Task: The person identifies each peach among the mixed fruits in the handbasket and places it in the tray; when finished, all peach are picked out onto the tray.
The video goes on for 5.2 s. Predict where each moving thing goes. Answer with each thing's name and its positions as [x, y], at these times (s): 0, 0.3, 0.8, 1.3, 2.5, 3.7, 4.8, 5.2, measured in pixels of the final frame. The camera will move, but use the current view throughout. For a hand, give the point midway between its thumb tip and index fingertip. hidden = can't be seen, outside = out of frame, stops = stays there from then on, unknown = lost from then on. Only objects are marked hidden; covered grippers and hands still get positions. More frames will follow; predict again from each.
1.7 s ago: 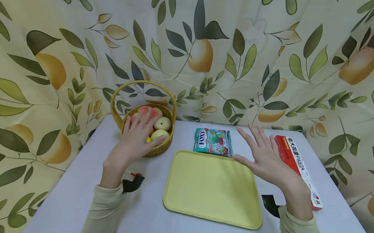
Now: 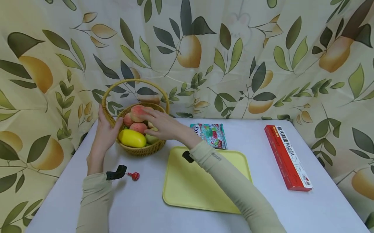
pink and cream peach: [138, 113] [136, 114] [130, 118] [146, 125] [184, 140] [181, 156] stops
right hand: [148, 125] [140, 116] [135, 113] [149, 126] [185, 141] [182, 158] [181, 145] [163, 139]

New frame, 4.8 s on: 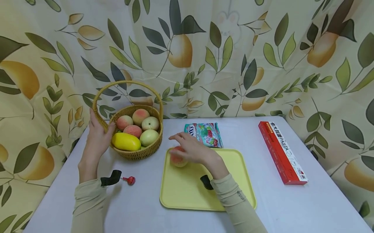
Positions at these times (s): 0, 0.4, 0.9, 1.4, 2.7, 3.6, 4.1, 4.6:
pink and pale green peach: [150, 124] [150, 124] [150, 124] [147, 125] [149, 124] [180, 143] [215, 137] [211, 143]
right hand: [176, 145] [158, 140] [153, 124] [152, 126] [153, 123] [179, 143] [213, 138] [210, 147]

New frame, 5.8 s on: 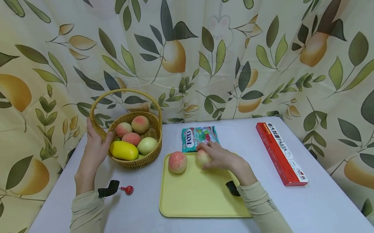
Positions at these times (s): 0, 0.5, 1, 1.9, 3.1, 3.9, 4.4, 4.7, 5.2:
yellow peach with pink blush: [140, 124] [140, 124] [140, 124] [140, 124] [138, 125] [143, 128] [143, 125] [182, 129] [231, 127]
right hand: [207, 160] [206, 161] [208, 164] [206, 159] [138, 128] [146, 126] [150, 126] [186, 129] [237, 127]

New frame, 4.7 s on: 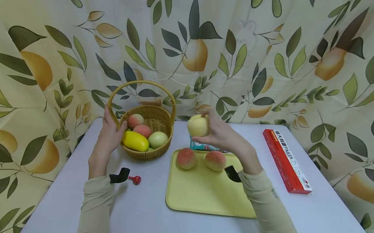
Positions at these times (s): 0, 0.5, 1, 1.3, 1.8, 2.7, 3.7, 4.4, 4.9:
yellow peach with pink blush: [198, 127] [248, 129] [255, 134] [260, 134] [252, 148] [242, 160] stops
right hand: [203, 127] [253, 129] [261, 132] [265, 132] [250, 146] [240, 155] [235, 144] [164, 135] [137, 126]

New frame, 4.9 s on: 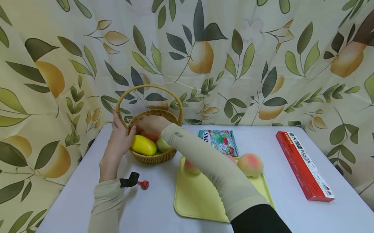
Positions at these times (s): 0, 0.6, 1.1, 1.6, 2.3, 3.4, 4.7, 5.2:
pink and cream peach: [141, 126] [162, 125] [172, 130] [199, 156] [198, 168] [195, 185] [193, 190] [193, 190]
right hand: [144, 130] [165, 125] [175, 131] [196, 155] [200, 169] [199, 189] [156, 145] [148, 130]

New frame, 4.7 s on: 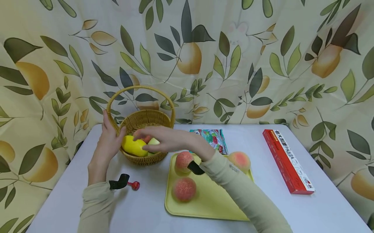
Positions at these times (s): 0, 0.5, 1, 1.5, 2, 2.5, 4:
deep pink peach: [146, 138] [146, 138] [141, 135] [139, 121] [214, 165] [230, 154] [225, 166]
left hand: [122, 118] [122, 118] [122, 118] [120, 117] [119, 115] [133, 115] [171, 129]
right hand: [146, 145] [138, 131] [146, 136] [142, 124] [210, 165] [228, 154] [223, 166]

